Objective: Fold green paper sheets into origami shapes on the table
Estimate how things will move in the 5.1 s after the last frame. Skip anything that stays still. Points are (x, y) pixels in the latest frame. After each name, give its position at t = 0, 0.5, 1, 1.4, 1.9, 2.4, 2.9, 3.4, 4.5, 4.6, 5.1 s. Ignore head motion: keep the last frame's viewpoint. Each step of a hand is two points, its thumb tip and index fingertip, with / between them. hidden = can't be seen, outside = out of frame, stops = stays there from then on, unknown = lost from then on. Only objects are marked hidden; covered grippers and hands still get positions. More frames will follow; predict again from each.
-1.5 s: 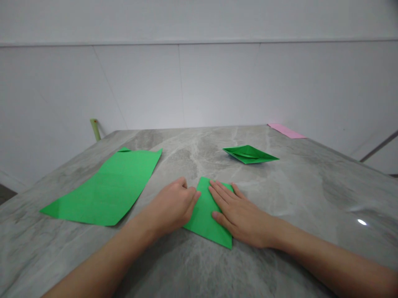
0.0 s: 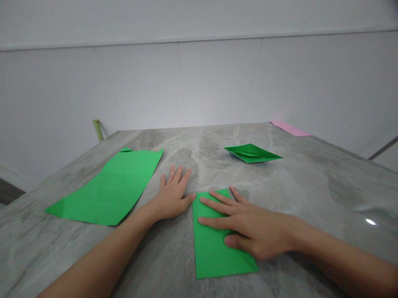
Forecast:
small folded green paper rectangle: (220, 228) (220, 233) (219, 232) (219, 233) (220, 230) (219, 224) (220, 218) (222, 215) (222, 219) (223, 221) (223, 226)
left hand: (194, 194)/(189, 171) (191, 194)/(191, 172) (189, 203)/(197, 171) (188, 212)/(201, 173) (189, 215)/(204, 176) (189, 218)/(210, 180) (189, 222)/(212, 180) (191, 234)/(221, 191) (205, 244)/(210, 180) (204, 241)/(209, 179) (201, 210)/(196, 169)
right hand: (229, 243)/(198, 222) (234, 247)/(198, 225) (232, 248)/(198, 224) (230, 248)/(198, 222) (229, 248)/(198, 219) (225, 241)/(200, 209) (227, 233)/(204, 202) (226, 229)/(206, 200) (233, 240)/(204, 215) (233, 243)/(203, 217) (243, 259)/(204, 231)

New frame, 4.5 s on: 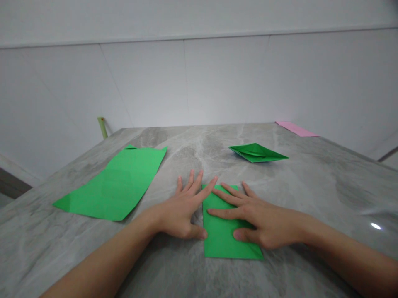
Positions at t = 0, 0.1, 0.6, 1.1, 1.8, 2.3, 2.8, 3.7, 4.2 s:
small folded green paper rectangle: (228, 218) (228, 219) (228, 225) (228, 225) (228, 226) (228, 226) (229, 226) (228, 218) (230, 212)
left hand: (210, 242)/(215, 178) (209, 239)/(214, 177) (206, 208)/(201, 167) (199, 189)/(195, 163) (195, 194)/(195, 164) (197, 190)/(189, 166) (198, 200)/(193, 165) (200, 211)/(198, 168) (208, 207)/(216, 182)
right hand: (238, 239)/(208, 213) (238, 242)/(208, 215) (249, 258)/(209, 229) (250, 261)/(209, 230) (251, 264)/(208, 230) (251, 265)/(208, 230) (250, 264)/(208, 230) (243, 251)/(210, 215) (241, 242)/(211, 206)

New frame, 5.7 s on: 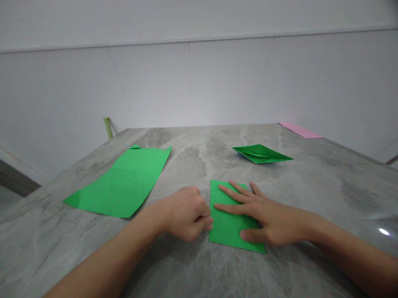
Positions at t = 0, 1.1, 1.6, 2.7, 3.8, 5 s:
small folded green paper rectangle: (233, 212) (231, 210) (218, 194) (229, 210) (238, 217) (240, 220)
left hand: (207, 223)/(197, 231) (222, 229)/(230, 200) (212, 212)/(216, 186) (214, 239)/(221, 193) (216, 250)/(229, 203) (215, 256)/(227, 198)
right hand: (244, 238)/(215, 207) (240, 198)/(227, 183) (235, 220)/(224, 211) (243, 227)/(228, 228) (234, 217)/(250, 223) (231, 218)/(252, 223)

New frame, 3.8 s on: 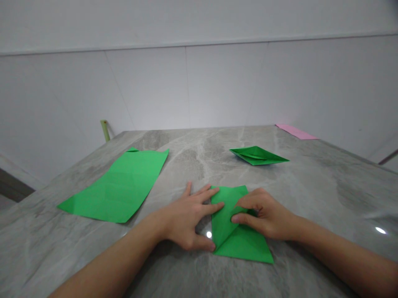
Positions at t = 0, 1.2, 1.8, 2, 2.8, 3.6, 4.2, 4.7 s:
small folded green paper rectangle: (235, 220) (237, 223) (239, 227) (238, 227) (241, 229) stops
left hand: (213, 254)/(226, 206) (212, 261)/(225, 201) (212, 259)/(227, 203) (211, 257)/(228, 203) (214, 261)/(228, 200) (226, 255)/(225, 200) (226, 260)/(225, 191) unknown
right hand: (231, 220)/(247, 226) (228, 221)/(249, 226) (227, 220)/(247, 226) (227, 221)/(248, 226) (226, 220)/(246, 225) (232, 212)/(242, 217) (229, 208)/(235, 214) (232, 209)/(235, 214)

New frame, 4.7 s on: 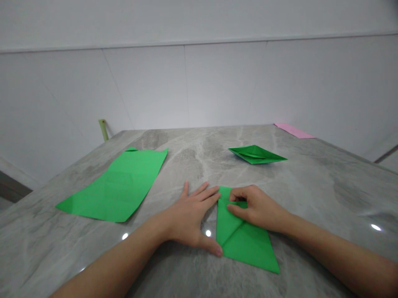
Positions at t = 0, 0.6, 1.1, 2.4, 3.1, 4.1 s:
right hand: (231, 207)/(234, 212) (229, 206)/(233, 212) (231, 206)/(226, 202) (232, 206)/(228, 207) (230, 204)/(227, 205) (228, 251)/(230, 255)

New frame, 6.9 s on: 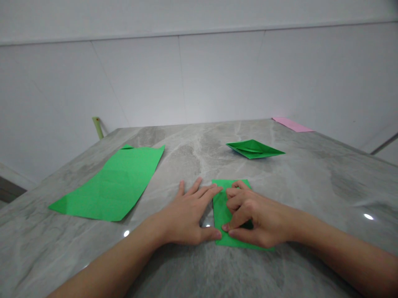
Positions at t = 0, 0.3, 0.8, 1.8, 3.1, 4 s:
small folded green paper rectangle: (237, 212) (237, 212) (237, 212) (237, 211) (226, 209) (225, 209)
right hand: (231, 234)/(239, 241) (235, 223)/(247, 229) (239, 215)/(258, 221) (251, 186)/(268, 195) (234, 191)/(247, 203) (229, 229)/(246, 236)

